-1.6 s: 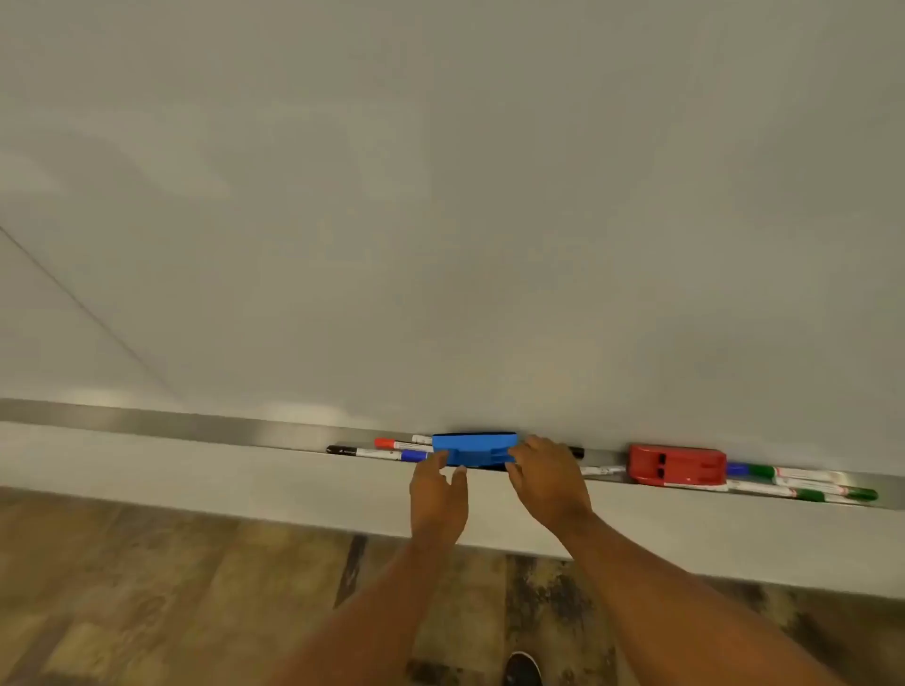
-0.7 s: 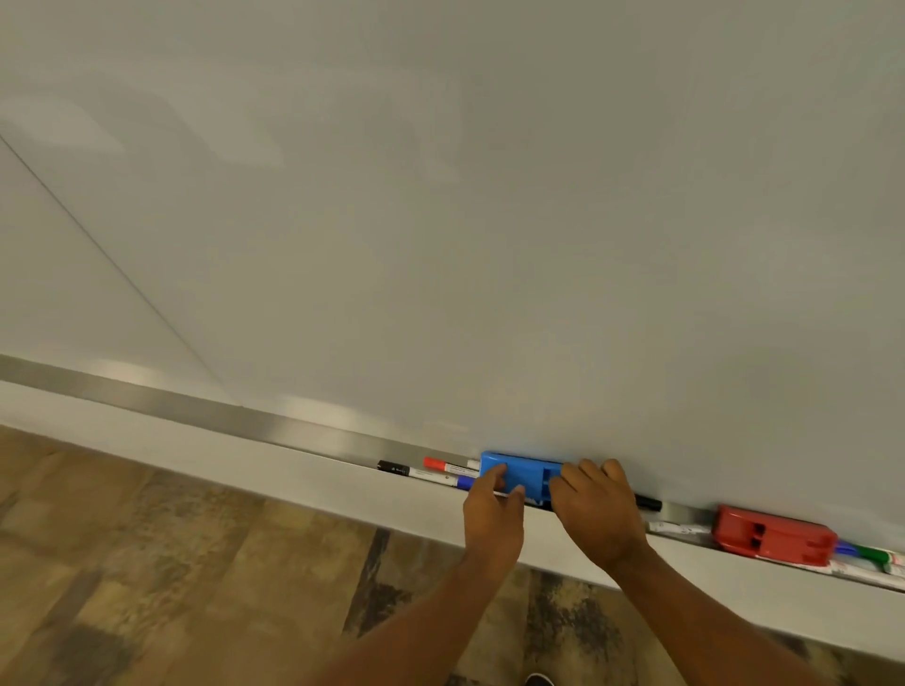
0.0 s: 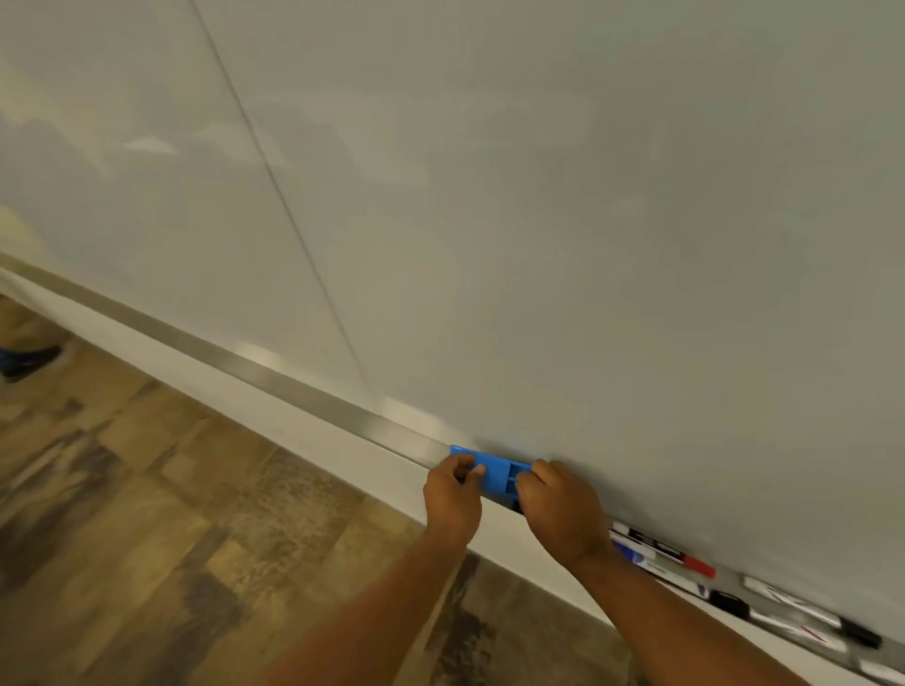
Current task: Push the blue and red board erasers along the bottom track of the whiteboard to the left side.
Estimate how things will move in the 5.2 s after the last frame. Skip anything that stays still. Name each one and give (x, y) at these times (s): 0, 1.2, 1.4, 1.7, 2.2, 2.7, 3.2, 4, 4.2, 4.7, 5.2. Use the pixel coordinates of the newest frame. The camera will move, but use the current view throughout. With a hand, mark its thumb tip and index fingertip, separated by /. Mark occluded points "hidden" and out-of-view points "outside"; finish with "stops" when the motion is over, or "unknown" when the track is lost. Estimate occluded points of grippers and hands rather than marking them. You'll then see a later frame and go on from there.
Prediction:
blue board eraser: (493, 474) (370, 423) (374, 426) (360, 418) stops
red board eraser: outside outside outside outside outside outside outside outside outside (828, 621) (550, 504)
left hand: (478, 468)/(477, 461) (345, 409)/(347, 413) (355, 405)/(343, 401) (399, 435)/(375, 420) (545, 507)/(519, 475) (895, 661)/(867, 627) outside outside outside (817, 616)/(822, 610) (532, 507)/(535, 503)
right hand: (538, 511)/(536, 504) (490, 500)/(488, 482) (505, 506)/(505, 488) (526, 516)/(537, 492) (649, 578)/(666, 538) outside outside outside outside outside (831, 673)/(848, 643)

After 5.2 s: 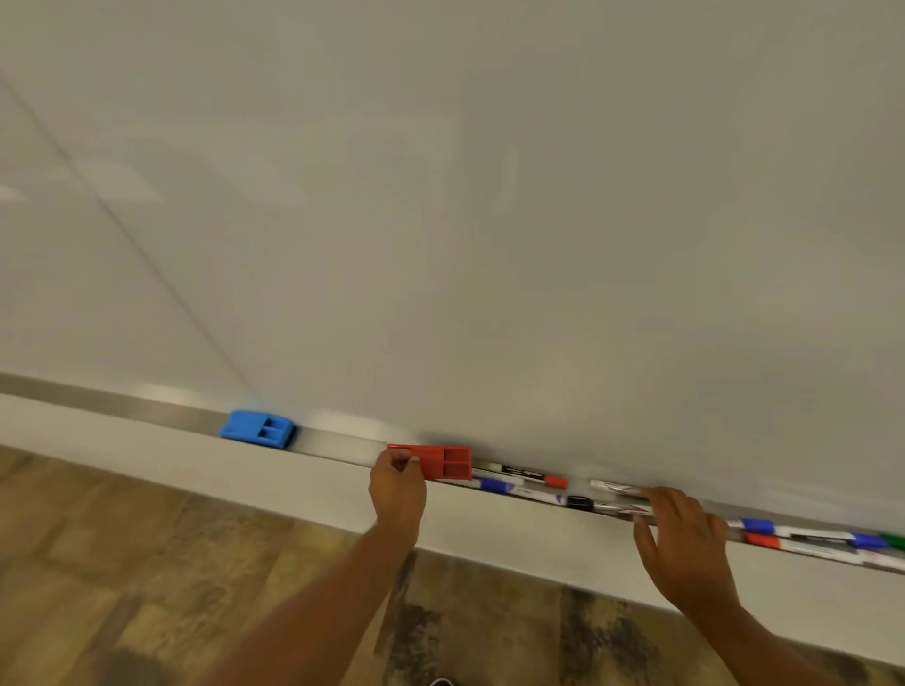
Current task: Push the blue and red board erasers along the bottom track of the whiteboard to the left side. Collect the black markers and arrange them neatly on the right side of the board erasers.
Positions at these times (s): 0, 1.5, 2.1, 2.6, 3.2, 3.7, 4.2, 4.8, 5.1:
red board eraser: (431, 461) (318, 439) stops
black-capped marker: (454, 482) (454, 482) (430, 476) (398, 468) (382, 466) (391, 466) stops
black-capped marker: (608, 506) (608, 506) (608, 506) (608, 506) (608, 506) (589, 504) (590, 495) (567, 513) (542, 549)
left hand: (410, 464)/(413, 459) (330, 433)/(329, 420) (437, 530)/(437, 479) (404, 520)/(402, 471) (434, 511)/(426, 471) (494, 510)/(486, 489) (531, 513)/(528, 499) (552, 502)/(559, 498) (518, 513)/(529, 512)
right hand: (643, 530)/(651, 504) (518, 507)/(527, 482) (469, 519)/(475, 484) (473, 512)/(481, 479) (509, 514)/(514, 485) (590, 504)/(593, 498) (596, 504)/(590, 493) (568, 512)/(570, 510) (628, 518)/(618, 504)

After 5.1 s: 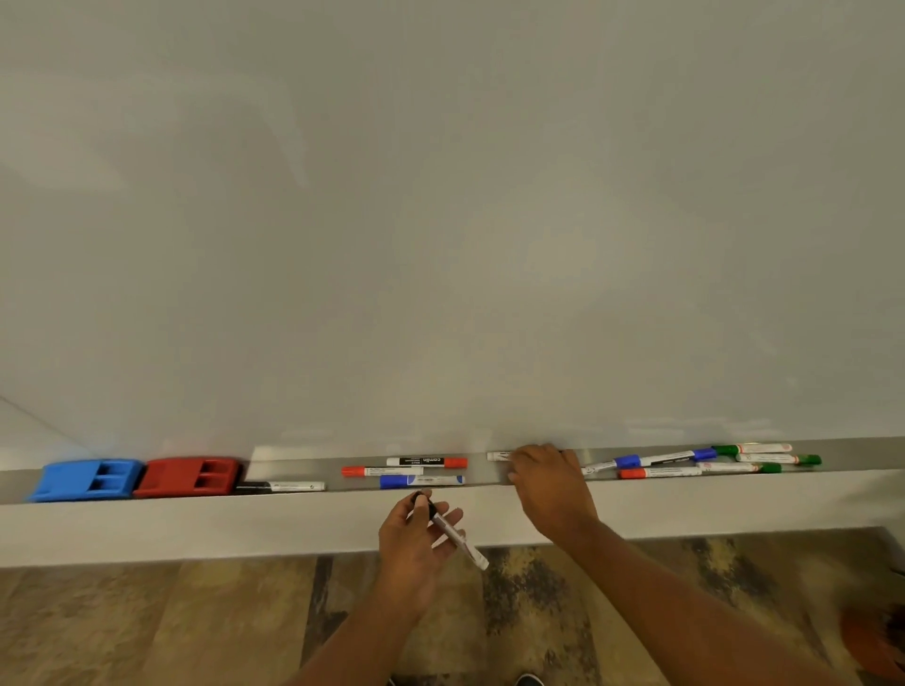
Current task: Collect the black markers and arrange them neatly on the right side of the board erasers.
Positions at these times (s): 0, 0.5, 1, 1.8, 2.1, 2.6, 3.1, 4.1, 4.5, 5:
black-capped marker: (452, 533) (430, 540) (431, 534) (433, 495) (413, 493) (350, 499) (302, 470) (276, 479) stops
black-capped marker: (506, 455) (496, 463) (480, 435) (434, 470) (419, 478) (360, 485) (306, 458) (283, 467) stops
red-capped marker: (383, 471) (383, 471) (383, 471) (383, 471) (383, 471) (383, 471) (383, 471) (383, 471) (383, 471) (360, 473)
left hand: (424, 505)/(435, 500) (417, 520)/(413, 506) (415, 513)/(406, 489) (414, 478)/(401, 451) (404, 477)/(385, 452) (335, 482)/(312, 470) (282, 504)/(240, 471) (308, 522)/(284, 472) (305, 519)/(283, 470) (332, 516)/(314, 467)
right hand: (527, 483)/(517, 471) (527, 480)/(514, 465) (488, 451)/(483, 430) (452, 474)/(459, 484) (432, 482)/(440, 497) (392, 503)/(395, 497) (328, 464)/(330, 459) (308, 469)/(302, 481) (307, 469)/(306, 478) (359, 499)/(365, 480)

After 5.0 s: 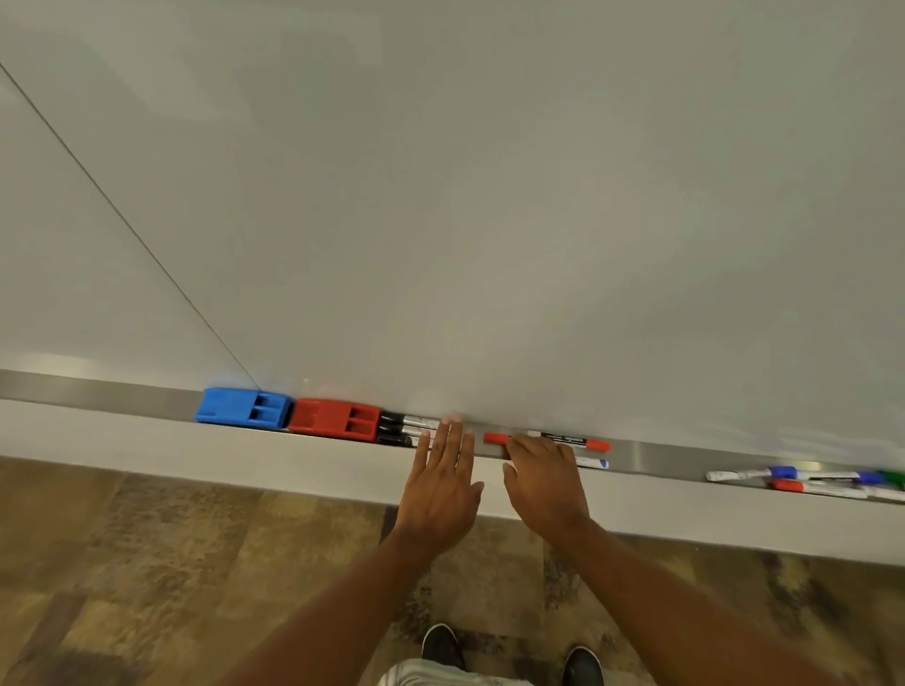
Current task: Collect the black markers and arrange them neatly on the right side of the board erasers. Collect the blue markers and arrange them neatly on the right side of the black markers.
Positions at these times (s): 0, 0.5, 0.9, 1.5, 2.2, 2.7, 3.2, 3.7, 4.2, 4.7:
blue-capped marker: (587, 461) (587, 461) (585, 461) (542, 456) (508, 453) (481, 451) stops
blue-capped marker: (751, 474) (751, 474) (751, 474) (751, 474) (751, 474) (751, 474) (751, 474) (736, 471) (782, 461) (736, 472)
red-capped marker: (509, 441) (609, 455) (679, 469) stops
left hand: (482, 480)/(465, 429) (531, 498)/(513, 443) (586, 514)/(574, 457) (555, 500)/(542, 446) (524, 494)/(510, 444) (558, 482)/(544, 459) (667, 470)/(655, 452) (686, 488)/(671, 464) (744, 462)/(767, 471) (744, 458)/(739, 464)
right hand: (509, 467)/(512, 450) (601, 485)/(610, 461) (623, 506)/(632, 474) (558, 516)/(562, 473) (540, 498)/(542, 455) (743, 488)/(734, 470) (830, 479)/(808, 469) (770, 472)/(748, 465) (789, 468)/(787, 456) (772, 495)/(770, 473)

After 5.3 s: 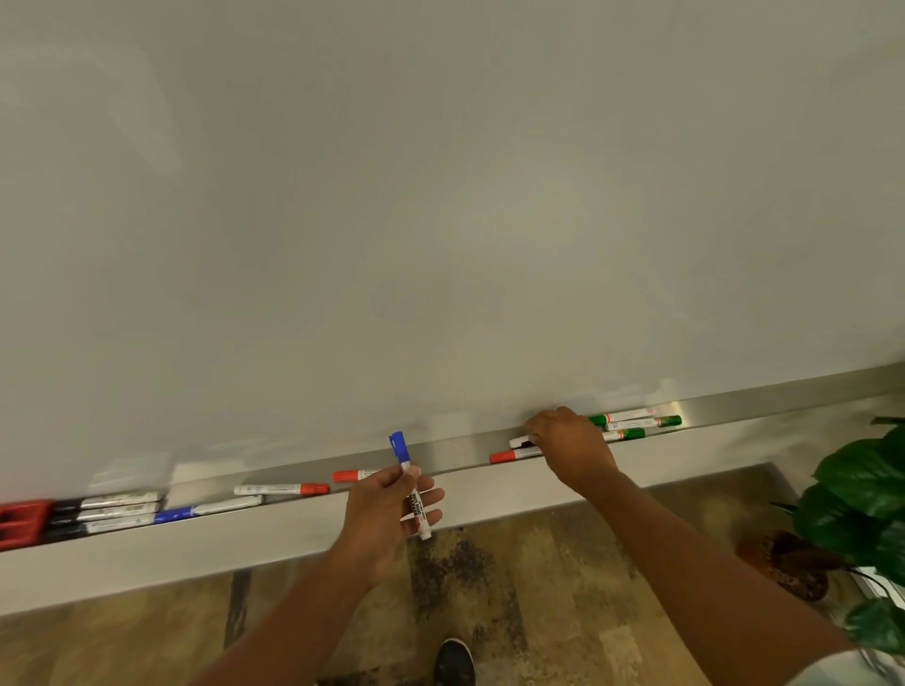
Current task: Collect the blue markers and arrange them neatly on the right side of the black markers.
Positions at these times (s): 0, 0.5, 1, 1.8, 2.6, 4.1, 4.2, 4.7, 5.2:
blue-capped marker: (412, 485) (421, 492) (431, 490) (337, 460) (219, 499) (194, 500) (193, 499) (195, 499) (201, 498)
blue-capped marker with black label: (526, 440) (521, 439) (501, 425) (371, 451) (246, 484) (207, 486) stops
left hand: (411, 471)/(421, 472) (417, 485)/(426, 477) (430, 479)/(436, 478) (347, 451)/(361, 448) (231, 487)/(246, 480) (250, 536)/(224, 480) (252, 536)/(224, 479) (265, 538)/(229, 479) (266, 540)/(234, 479)
right hand: (551, 439)/(538, 440) (545, 441)/(533, 440) (514, 428)/(506, 417) (379, 465)/(393, 462) (280, 498)/(285, 490) (248, 489)/(256, 478) (249, 488)/(257, 482) (251, 494)/(255, 510) (262, 482)/(267, 475)

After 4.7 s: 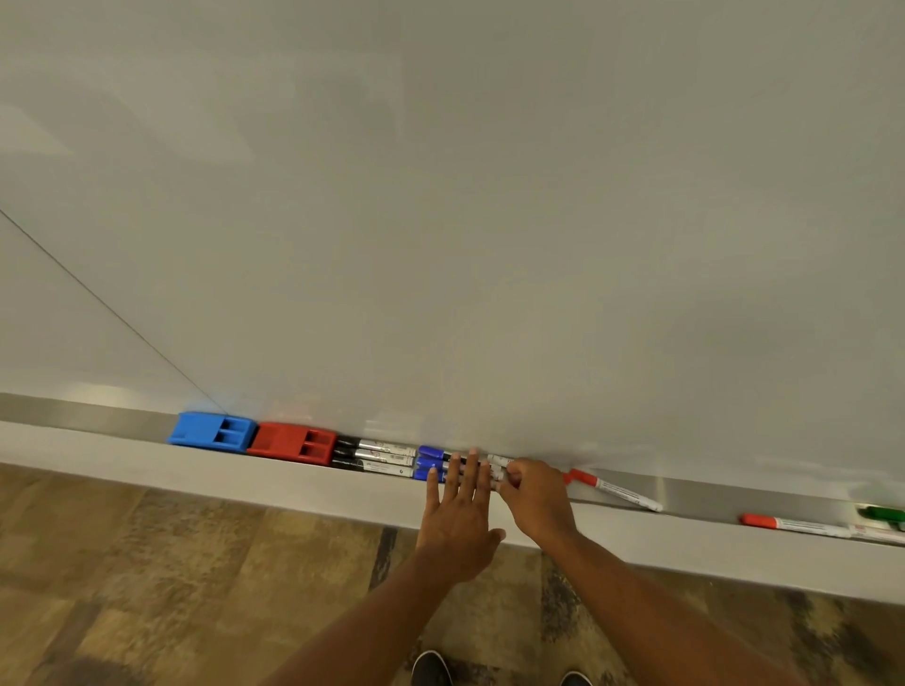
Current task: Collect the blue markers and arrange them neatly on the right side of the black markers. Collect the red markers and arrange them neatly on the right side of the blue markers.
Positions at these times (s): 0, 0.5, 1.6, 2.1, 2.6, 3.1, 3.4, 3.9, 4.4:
red-capped marker: (615, 489) (615, 489) (615, 489) (615, 489) (615, 489) (615, 489) (615, 489) (658, 497) (648, 494)
red-capped marker: (564, 478) (564, 478) (564, 496) (583, 499) (595, 503) (604, 499) (603, 513) (592, 532) (595, 546)
left hand: (505, 523)/(483, 458) (501, 523)/(482, 458) (495, 524)/(480, 460) (514, 526)/(506, 484) (523, 545)/(524, 520) (550, 500)/(574, 506) (573, 486)/(586, 490) (563, 505)/(570, 506) (560, 515)/(566, 515)
right hand: (502, 478)/(510, 495) (513, 470)/(510, 464) (593, 504)/(583, 499) (548, 517)/(540, 484) (569, 509)/(547, 489) (589, 497)/(584, 477) (599, 534)/(601, 514) (663, 500)/(663, 482) (654, 503)/(656, 491)

